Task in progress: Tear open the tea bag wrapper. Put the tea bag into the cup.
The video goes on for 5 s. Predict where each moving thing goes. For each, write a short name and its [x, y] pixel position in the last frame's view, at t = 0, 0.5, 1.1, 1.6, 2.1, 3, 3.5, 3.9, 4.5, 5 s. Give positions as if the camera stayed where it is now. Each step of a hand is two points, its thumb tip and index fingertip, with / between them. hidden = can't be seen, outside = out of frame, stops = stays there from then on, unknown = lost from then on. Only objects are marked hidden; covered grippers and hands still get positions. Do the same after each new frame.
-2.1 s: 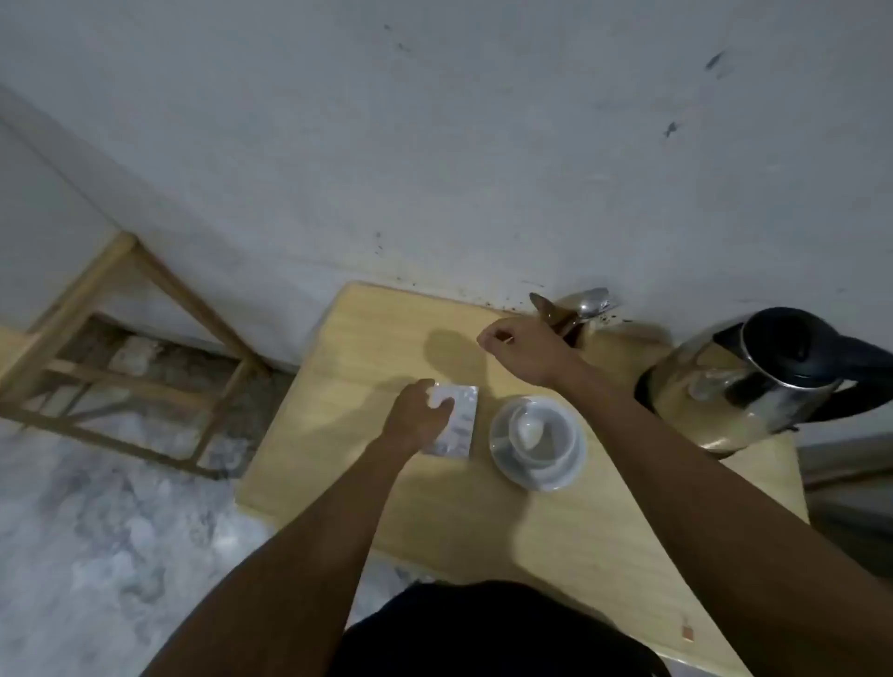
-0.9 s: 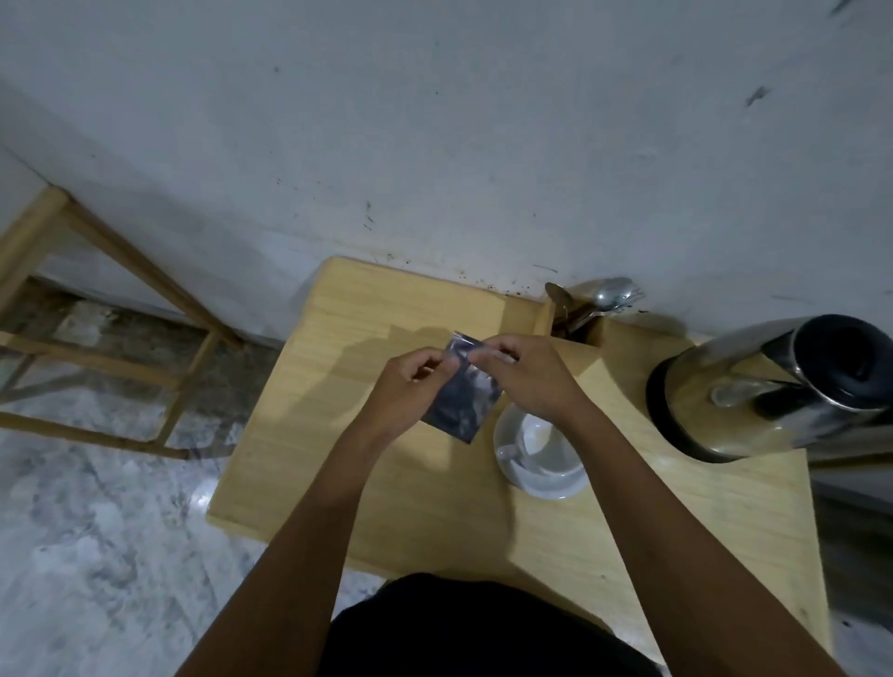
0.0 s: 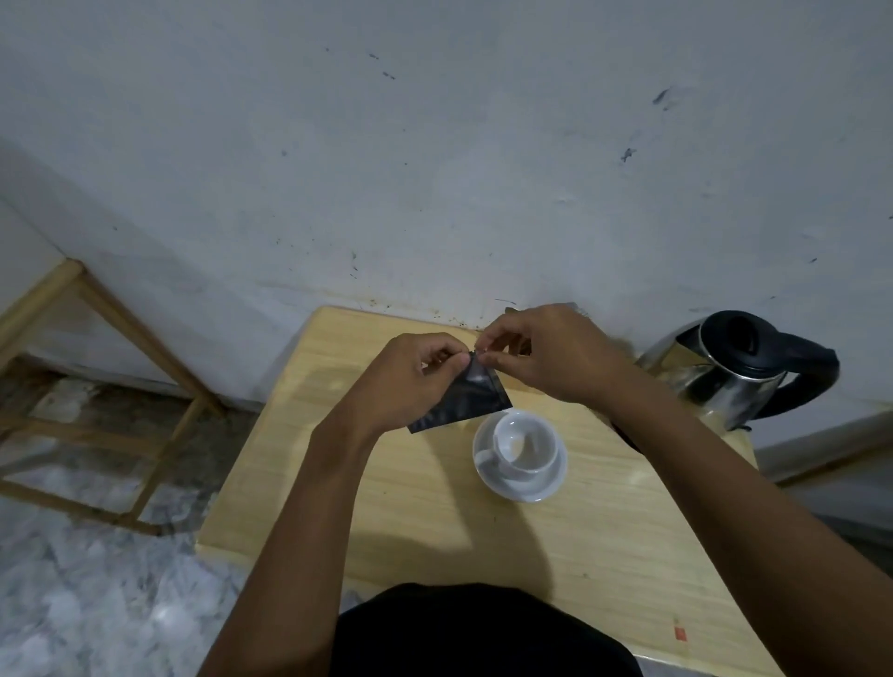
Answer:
silver foil tea packet: [459, 392] [459, 400] [450, 398] [457, 404] [463, 403] [456, 411] [415, 385] [387, 387] [404, 410] [486, 410]
narrow silver foil strip: hidden hidden hidden hidden hidden hidden [508, 371] [470, 411] [421, 450] [421, 450]
left hand: [463, 354]/[474, 367] [460, 343]/[473, 358] [458, 333]/[473, 352] [466, 338]/[479, 362] [462, 351]/[480, 368] [458, 355]/[469, 374] [405, 335]/[419, 351] [373, 346]/[387, 355] [392, 368]/[405, 372] [475, 388]/[479, 399]
right hand: [478, 358]/[476, 350] [469, 341]/[468, 345] [468, 347]/[467, 343] [480, 343]/[481, 339] [481, 348]/[482, 349] [493, 357]/[491, 355] [542, 358]/[540, 356] [477, 388]/[477, 382] [449, 375]/[437, 385] [506, 418]/[527, 391]

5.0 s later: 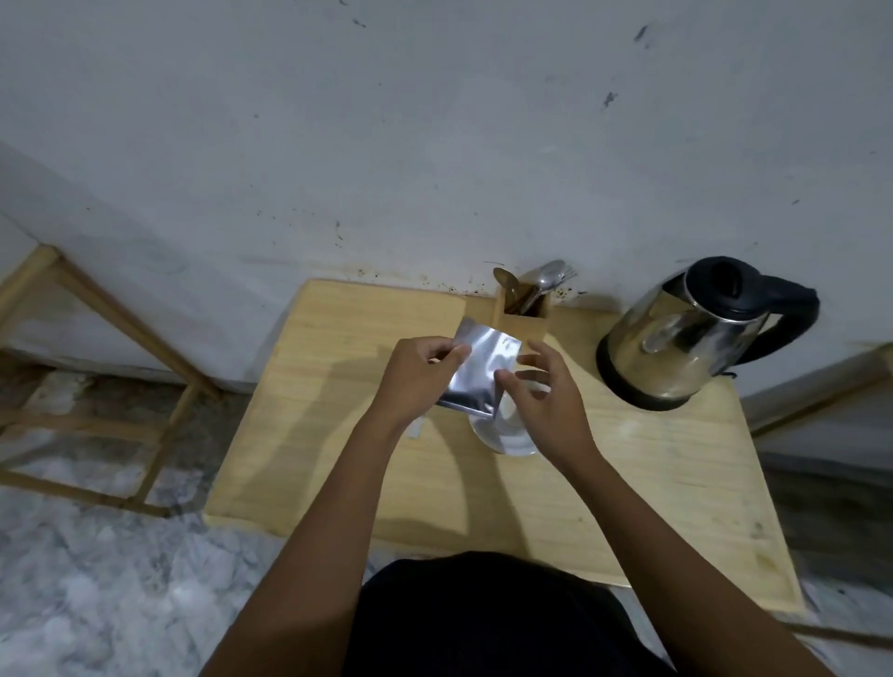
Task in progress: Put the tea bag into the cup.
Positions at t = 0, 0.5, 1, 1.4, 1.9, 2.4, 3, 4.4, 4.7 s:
silver foil tea packet: [479, 367] [548, 383] [562, 396] [544, 385] [539, 381] [542, 377] [542, 377] [532, 377] [534, 373]
left hand: [466, 346]/[471, 357] [549, 373]/[545, 404] [495, 394]/[495, 393] [483, 413]/[487, 406] [484, 413]/[483, 397] [485, 411]/[484, 398] [484, 410]/[484, 397] [498, 374]/[502, 375] [498, 375]/[501, 378]
right hand: [498, 374]/[517, 348] [539, 418]/[550, 398] [578, 414]/[578, 423] [570, 386]/[565, 388] [559, 373]/[559, 359] [563, 370]/[564, 354] [564, 366]/[569, 352] [564, 377]/[563, 368] [565, 374]/[561, 359]

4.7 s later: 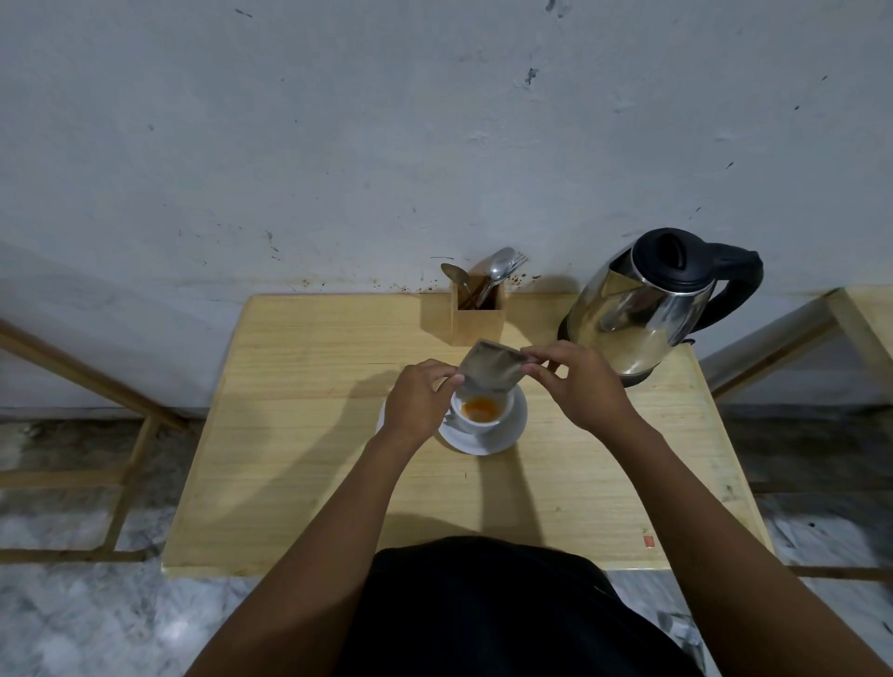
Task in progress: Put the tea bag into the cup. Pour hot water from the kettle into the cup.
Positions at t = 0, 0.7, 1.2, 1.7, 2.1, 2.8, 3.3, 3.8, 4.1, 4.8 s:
silver foil tea packet: [491, 370] [487, 372] [488, 370] [484, 371] [444, 379] [391, 414] stops
left hand: [456, 376]/[460, 378] [452, 384]/[457, 384] [456, 382]/[458, 383] [432, 349]/[441, 381] [438, 371]/[441, 375] [391, 408]/[366, 382] [410, 419]/[399, 401] [454, 401]/[451, 396] [449, 397]/[450, 396] [453, 397]/[464, 403]
right hand: [523, 367]/[518, 352] [520, 363]/[518, 345] [517, 363]/[514, 361] [526, 389]/[524, 384] [493, 414]/[497, 383] [464, 424]/[485, 365] [465, 422]/[484, 368] [584, 365]/[594, 343] [706, 312]/[723, 292] [705, 264]/[710, 267]

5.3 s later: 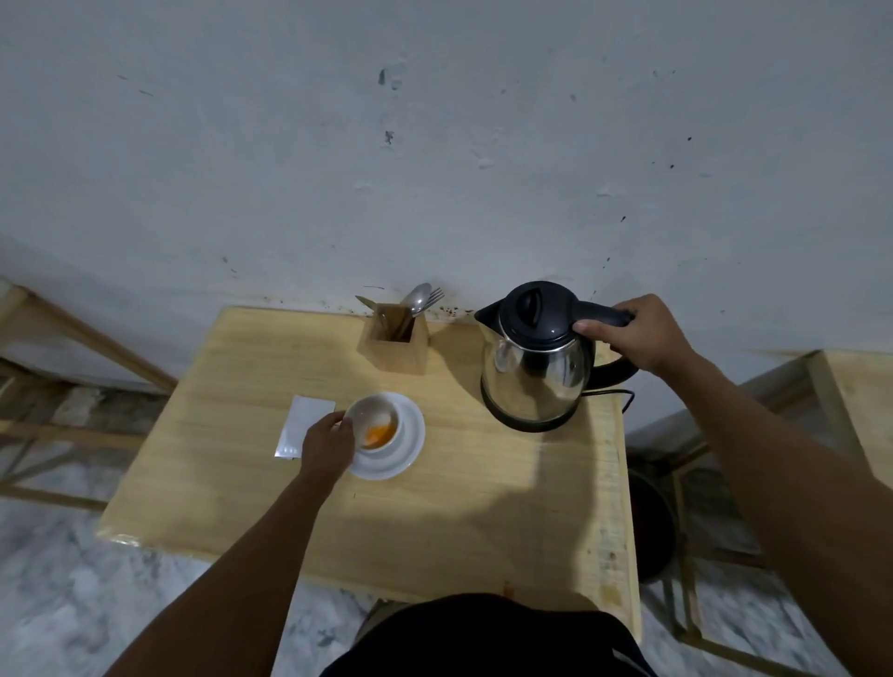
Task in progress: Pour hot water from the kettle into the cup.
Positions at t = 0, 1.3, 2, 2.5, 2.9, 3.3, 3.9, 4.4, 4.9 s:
steel electric kettle with black handle: [536, 357] [447, 402] [441, 415] [449, 426] [451, 436] stops
right hand: [573, 325]/[624, 346] [391, 356]/[467, 347] [370, 366]/[442, 353] [380, 373]/[454, 360] [384, 379]/[457, 368] [380, 381]/[453, 363] [379, 379]/[449, 365] [379, 373]/[454, 358] [377, 374]/[449, 353]

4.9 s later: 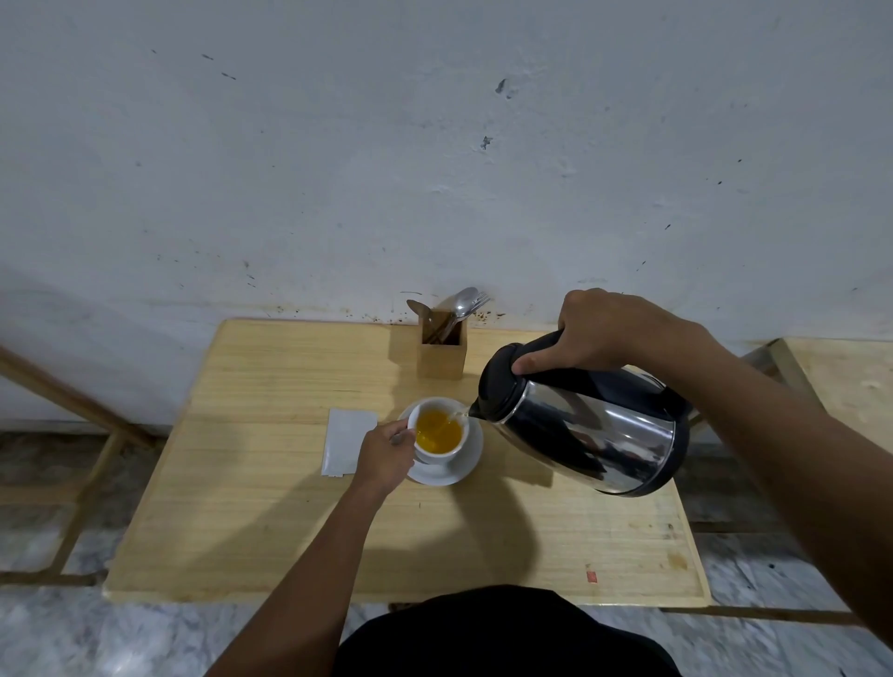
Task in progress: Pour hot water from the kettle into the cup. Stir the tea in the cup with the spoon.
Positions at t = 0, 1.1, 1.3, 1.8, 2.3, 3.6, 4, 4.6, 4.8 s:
steel electric kettle with black handle: [585, 420] [563, 415] [566, 401] [605, 352] [575, 349] [583, 352] [594, 348] stops
left hand: [410, 430]/[413, 420] [410, 429]/[410, 419] [411, 424]/[408, 421] [409, 425]/[422, 437] [412, 422]/[419, 434] [417, 424]/[425, 428] [409, 429]/[415, 422] stops
right hand: [512, 366]/[580, 342] [574, 369]/[640, 382] [614, 360]/[667, 382] [679, 315]/[697, 343] [647, 306]/[662, 333] [659, 291]/[657, 291] [465, 324]/[463, 318] [434, 327]/[436, 341] [438, 315]/[438, 329]

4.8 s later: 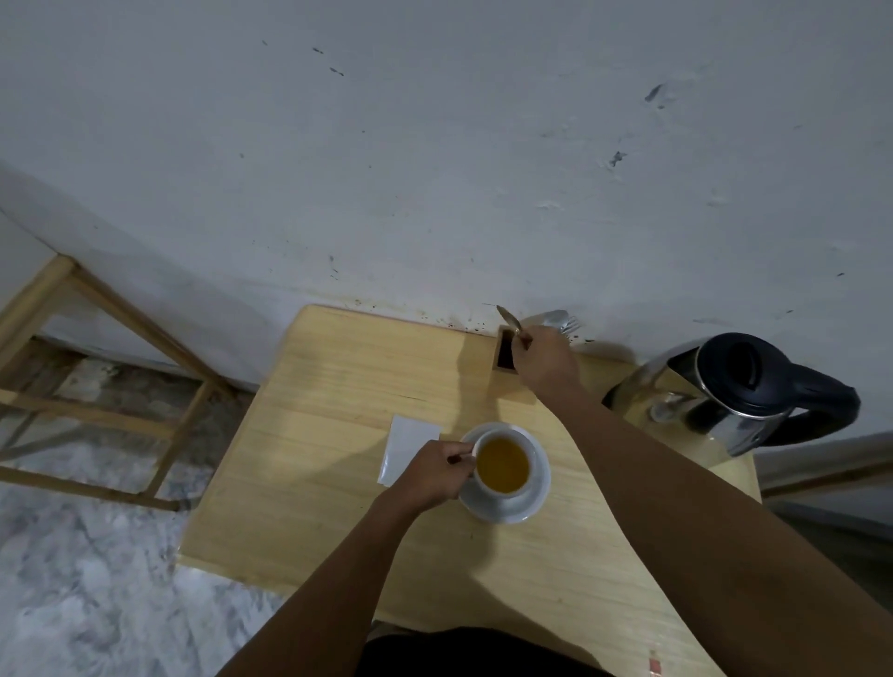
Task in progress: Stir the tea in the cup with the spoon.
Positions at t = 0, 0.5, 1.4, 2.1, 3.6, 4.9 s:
metal spoon: [523, 335] [621, 384] [567, 479] [525, 484] [521, 458] [531, 468]
right hand: [520, 338]/[518, 351] [599, 381]/[595, 367] [584, 502]/[570, 502] [535, 470]/[544, 481] [538, 447]/[538, 446] [552, 456]/[554, 457]

